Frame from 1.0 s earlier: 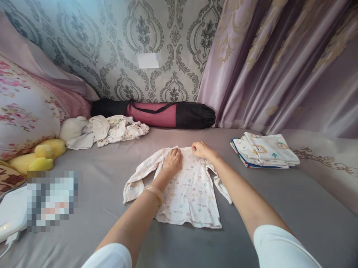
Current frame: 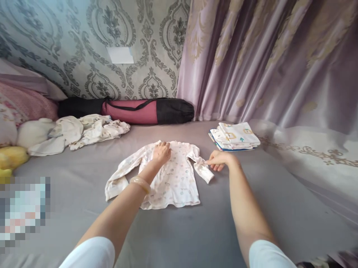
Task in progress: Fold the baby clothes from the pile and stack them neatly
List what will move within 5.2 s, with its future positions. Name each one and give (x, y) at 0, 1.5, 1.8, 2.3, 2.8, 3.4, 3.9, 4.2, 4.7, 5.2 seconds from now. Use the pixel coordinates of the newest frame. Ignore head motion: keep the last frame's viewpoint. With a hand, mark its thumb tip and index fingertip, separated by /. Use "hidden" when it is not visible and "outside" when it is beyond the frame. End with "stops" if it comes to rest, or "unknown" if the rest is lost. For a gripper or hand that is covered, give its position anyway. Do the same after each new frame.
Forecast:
left hand: (169, 150)/(169, 147) (193, 155)/(191, 148) (170, 157)/(170, 151) (123, 169)/(118, 164) (125, 163)/(123, 163) (125, 158)/(128, 159) (105, 165)/(99, 168) (94, 156)/(91, 158) (90, 158)/(93, 152) (94, 163)/(94, 152)
right hand: (202, 165)/(210, 166) (233, 159)/(230, 158) (215, 148)/(212, 150) (174, 164)/(170, 158) (171, 164)/(168, 161) (144, 147)/(142, 147) (147, 145)/(147, 144) (147, 146)/(147, 143) (143, 155)/(143, 150) (137, 158)/(143, 149)

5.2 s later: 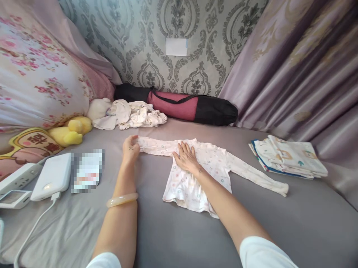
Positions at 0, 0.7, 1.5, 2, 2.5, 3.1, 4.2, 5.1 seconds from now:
white patterned long-sleeve baby shirt: (197, 176) (200, 177) (202, 177) (200, 175) (200, 175) (196, 174) (206, 179) (203, 175)
left hand: (138, 146)/(139, 136) (179, 174)/(169, 175) (171, 185)/(163, 187) (217, 198)/(210, 178) (220, 205)/(212, 182) (236, 173)/(234, 175) (238, 157)/(232, 158) (201, 139)/(198, 139)
right hand: (174, 152)/(178, 144) (229, 190)/(240, 204) (235, 204)/(239, 208) (214, 181)/(214, 168) (214, 181)/(214, 169) (278, 178)/(281, 175) (237, 176)/(229, 172) (232, 193)/(225, 189)

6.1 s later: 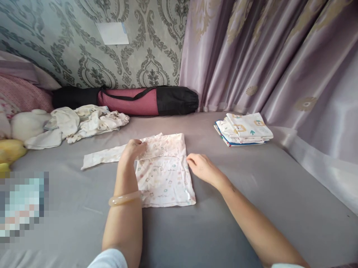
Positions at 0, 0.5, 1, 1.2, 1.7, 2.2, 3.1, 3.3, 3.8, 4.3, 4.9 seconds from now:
white patterned long-sleeve baby shirt: (163, 170) (163, 170) (161, 169) (167, 169) (166, 170) (166, 169) (164, 169) (164, 169) (169, 172) stops
left hand: (146, 145)/(143, 150) (140, 151)/(142, 151) (152, 133)/(150, 135) (173, 126)/(172, 127) (218, 130)/(218, 131) (213, 128)/(220, 136) (198, 151)/(194, 141) (198, 152)/(194, 141) (160, 135)/(163, 138) (155, 141)/(155, 144) (155, 145)/(155, 142)
right hand: (190, 160)/(186, 165) (174, 147)/(180, 138) (190, 134)/(185, 135) (202, 130)/(188, 137) (215, 138)/(212, 130) (220, 148)/(220, 136) (217, 130)/(215, 122) (201, 131)/(198, 123) (171, 132)/(175, 128) (197, 134)/(194, 135) (194, 141)/(194, 142)

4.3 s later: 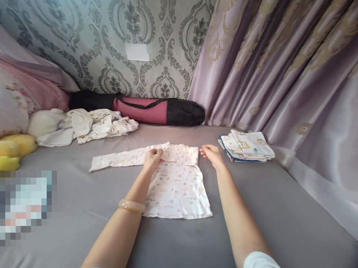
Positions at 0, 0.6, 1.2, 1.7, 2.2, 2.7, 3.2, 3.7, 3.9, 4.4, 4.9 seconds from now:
left hand: (163, 150)/(162, 153) (163, 153)/(162, 151) (159, 151)/(159, 147) (160, 152)/(162, 150) (157, 155)/(160, 155) (100, 158)/(98, 159) (106, 165)/(97, 166) (101, 151)/(97, 149) (102, 150)/(101, 145) (135, 136)/(137, 131) (172, 147)/(173, 142)
right hand: (204, 147)/(200, 147) (200, 153)/(199, 154) (199, 169)/(198, 164) (200, 164)/(199, 167) (176, 165)/(176, 156) (177, 164)/(176, 156) (173, 165)/(172, 156) (170, 170)/(168, 160) (170, 169)/(168, 160) (180, 152)/(175, 153) (188, 147)/(179, 151)

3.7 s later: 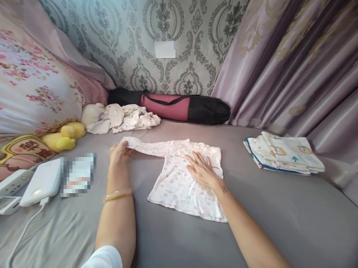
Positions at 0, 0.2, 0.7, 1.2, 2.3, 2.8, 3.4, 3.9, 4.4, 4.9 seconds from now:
left hand: (129, 141)/(126, 139) (130, 140)/(130, 136) (159, 130)/(160, 126) (192, 144)/(194, 140) (178, 151)/(183, 148) (180, 154)/(181, 149) (179, 152)/(181, 147) (189, 155)/(185, 147) (190, 152)/(188, 143) (191, 155)/(182, 144)
right hand: (188, 166)/(187, 157) (188, 166)/(187, 157) (200, 150)/(194, 150) (208, 146)/(199, 150) (211, 153)/(209, 147) (215, 155)/(213, 151) (221, 156)/(220, 148) (203, 158)/(206, 150) (200, 156)/(201, 146) (198, 158)/(202, 149)

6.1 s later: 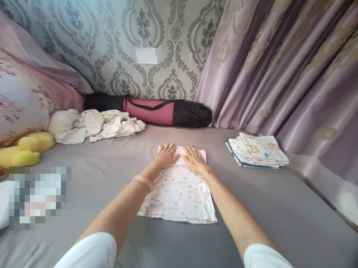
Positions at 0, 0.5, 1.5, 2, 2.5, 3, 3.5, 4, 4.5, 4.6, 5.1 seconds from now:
white patterned long-sleeve baby shirt: (180, 183) (179, 184) (180, 181) (179, 184) (179, 184) (180, 180) (180, 187) (182, 167) (180, 162) stops
left hand: (179, 156)/(177, 147) (180, 158)/(179, 148) (169, 199)/(172, 179) (147, 227)/(158, 208) (138, 217)/(145, 216) (137, 198)/(145, 193) (138, 209)/(146, 208) (157, 159)/(155, 160) (159, 147)/(159, 146) (159, 147)/(159, 145) (160, 147)/(159, 148)
right hand: (184, 156)/(184, 149) (185, 158)/(185, 149) (190, 198)/(187, 179) (207, 233)/(197, 211) (218, 225)/(207, 220) (223, 211)/(212, 202) (226, 223)/(214, 213) (214, 169)/(210, 167) (207, 152)/(204, 148) (206, 151)/(203, 147) (204, 151)/(206, 149)

